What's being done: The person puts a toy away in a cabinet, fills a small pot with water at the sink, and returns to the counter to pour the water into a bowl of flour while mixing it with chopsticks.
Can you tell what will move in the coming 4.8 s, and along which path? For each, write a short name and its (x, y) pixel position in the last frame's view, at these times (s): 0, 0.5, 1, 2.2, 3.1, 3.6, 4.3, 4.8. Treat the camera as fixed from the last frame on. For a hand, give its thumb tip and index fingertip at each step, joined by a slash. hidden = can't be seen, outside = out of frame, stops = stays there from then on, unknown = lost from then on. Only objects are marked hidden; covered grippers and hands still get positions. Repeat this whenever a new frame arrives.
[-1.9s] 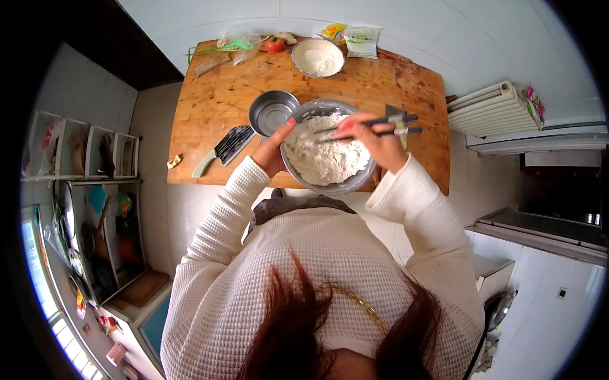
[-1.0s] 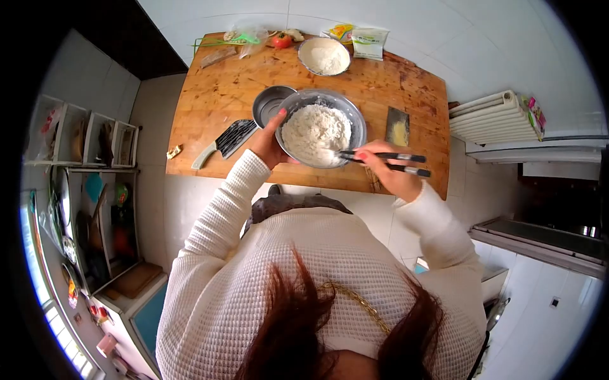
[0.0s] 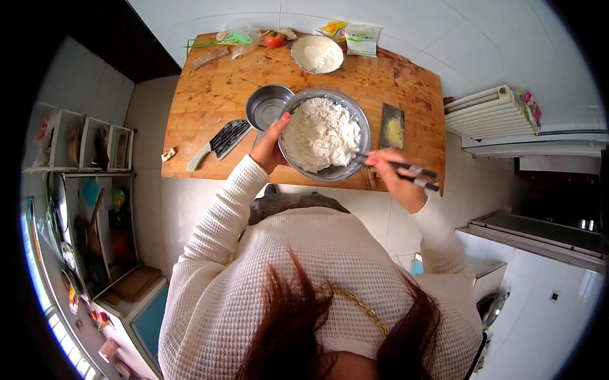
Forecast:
metal mixing bowl of flour: (324, 134) (319, 139) (324, 139) (309, 128) (332, 147) (318, 145) (322, 149) (322, 149)
pair of dark chopsticks: (396, 169) (403, 146) (393, 160) (373, 163) (359, 170) (325, 177) (343, 160) (346, 164)
left hand: (285, 113)/(298, 118) (284, 117)/(298, 121) (286, 119)/(299, 123) (269, 117)/(287, 122) (310, 147)/(308, 142) (298, 150)/(295, 144) (262, 155)/(255, 158) (255, 163)/(246, 166)
right hand: (376, 161)/(373, 156) (385, 141)/(380, 136) (377, 154)/(373, 149) (353, 158)/(352, 154) (348, 165)/(346, 163) (321, 174)/(318, 168) (338, 155)/(337, 151) (340, 163)/(337, 159)

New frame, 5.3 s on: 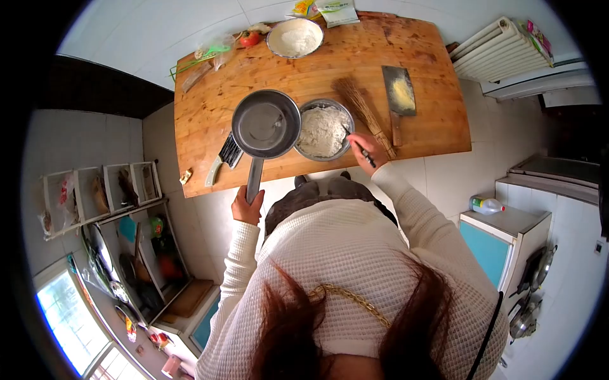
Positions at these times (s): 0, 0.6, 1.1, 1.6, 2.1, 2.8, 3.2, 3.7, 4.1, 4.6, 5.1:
pair of dark chopsticks: (360, 147) (364, 144) (367, 144) (358, 154) (353, 159) (338, 159) (342, 164) (359, 158) (343, 161) (328, 148) (328, 154)
small steel pot with long handle: (265, 126) (295, 135) (309, 131) (306, 132) (289, 127) (281, 125) (286, 122) (299, 116) (284, 115) (275, 117) (268, 118)
left hand: (263, 191)/(255, 191) (275, 198)/(264, 192) (279, 191)/(269, 186) (277, 192)/(269, 186) (270, 192)/(259, 187) (264, 189)/(254, 185) (266, 185)/(256, 179) (275, 177)/(265, 173) (267, 179)/(257, 175) (261, 182)/(251, 179) (260, 183)/(248, 180)
right hand: (353, 140)/(351, 138) (356, 139)/(353, 137) (359, 138)/(358, 135) (350, 147)/(349, 142) (345, 152)/(342, 148) (332, 159)/(328, 155) (333, 157)/(332, 155) (346, 156)/(344, 151) (332, 157)/(330, 153) (320, 141)/(318, 138) (323, 149)/(319, 147)

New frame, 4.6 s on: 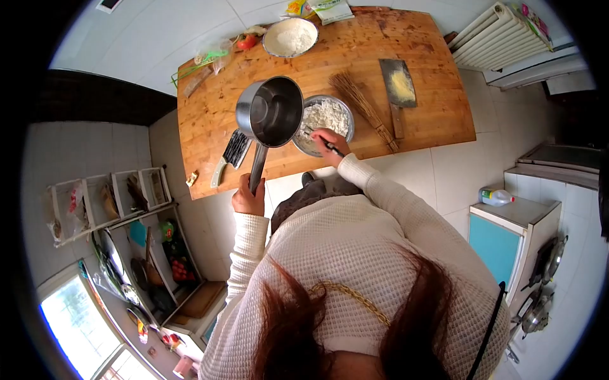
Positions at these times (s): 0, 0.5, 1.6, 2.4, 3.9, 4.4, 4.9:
pair of dark chopsticks: (327, 143) (327, 148) (339, 152) (337, 159) (345, 148) (328, 148) (332, 156)
small steel pot with long handle: (269, 115) (264, 116) (264, 118) (267, 124) (265, 126) (255, 124) (259, 123)
right hand: (319, 137)/(317, 133) (322, 144)/(318, 143) (333, 150)/(330, 147) (329, 155)/(325, 151) (337, 147)/(333, 144) (323, 147)/(319, 143) (325, 155)/(321, 153)

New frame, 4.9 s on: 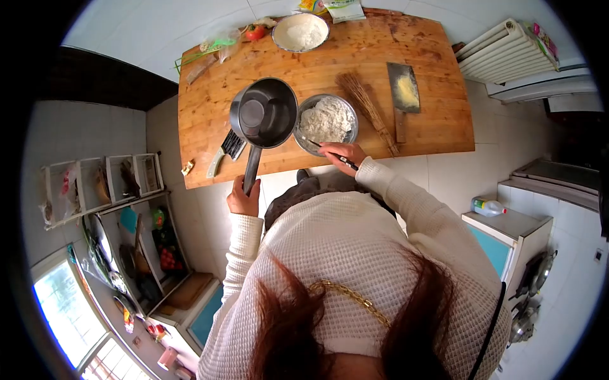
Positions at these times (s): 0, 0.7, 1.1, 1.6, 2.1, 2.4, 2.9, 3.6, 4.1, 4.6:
pair of dark chopsticks: (335, 155) (348, 137) (327, 142) (332, 150) (334, 153) (360, 138) (355, 140) (357, 135) (348, 152) (353, 131)
small steel pot with long handle: (264, 116) (270, 110) (270, 109) (273, 107) (276, 107) (276, 108) (278, 107) (280, 104) (289, 99) (284, 95)
left hand: (257, 180)/(246, 178) (261, 175)/(250, 173) (261, 174)/(249, 172) (262, 172)/(250, 169) (263, 171)/(253, 168) (265, 172)/(254, 169) (266, 170)/(255, 167) (265, 166)/(256, 162) (271, 160)/(262, 155) (268, 156)/(258, 151)
right hand: (329, 154)/(324, 151) (338, 133)/(335, 129) (321, 140)/(318, 137) (327, 145)/(324, 142) (327, 146)/(323, 142) (349, 136)/(347, 131) (343, 138)/(339, 134) (351, 129)/(349, 126) (341, 147)/(338, 144) (348, 127)/(345, 123)

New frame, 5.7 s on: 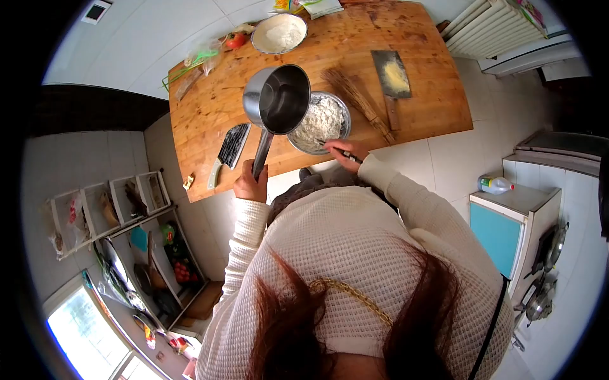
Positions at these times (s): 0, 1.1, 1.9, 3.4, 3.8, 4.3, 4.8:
metal mixing bowl of flour: (321, 123) (321, 123) (318, 122) (285, 125) (296, 135) (285, 124) (285, 127)
pair of dark chopsticks: (340, 151) (345, 123) (351, 110) (336, 137) (347, 59) (348, 108) (333, 106)
small steel pot with long handle: (276, 103) (252, 113) (240, 110) stops
left hand: (265, 166)/(256, 163) (261, 159)/(257, 162) (306, 144)/(301, 146) (235, 111)/(271, 104) (244, 114)/(277, 109) (235, 114)/(267, 103) (235, 115)/(268, 108)
right hand: (334, 146)/(330, 142) (338, 121)/(334, 118) (342, 109)/(340, 106) (315, 147)/(313, 145) (330, 48)/(325, 56) (330, 104)/(326, 104) (317, 101)/(315, 106)

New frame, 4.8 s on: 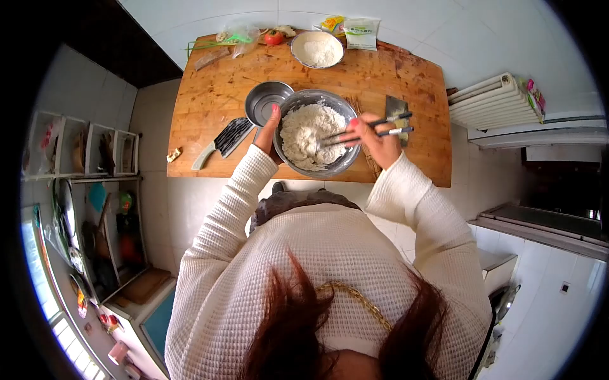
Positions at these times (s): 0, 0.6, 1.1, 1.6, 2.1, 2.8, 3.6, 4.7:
metal mixing bowl of flour: (317, 133) (309, 126) (313, 129) (311, 130) (314, 140) (315, 135) (311, 129) (298, 126)
pair of dark chopsticks: (366, 131) (344, 155) (370, 136) (390, 153) (393, 109) (384, 132) (354, 186) (386, 157)
left hand: (272, 103)/(297, 111) (264, 102)/(291, 106) (269, 103)/(293, 107) (268, 102)/(293, 107) (270, 106)/(295, 113) (270, 106)/(296, 110) (269, 106)/(295, 110) (250, 109)/(277, 107)
right hand: (356, 122)/(349, 125) (330, 156)/(327, 156) (361, 122)/(352, 128) (368, 147)/(365, 143) (388, 97)/(379, 102) (373, 128)/(369, 124) (336, 182)/(327, 172) (374, 147)/(365, 136)

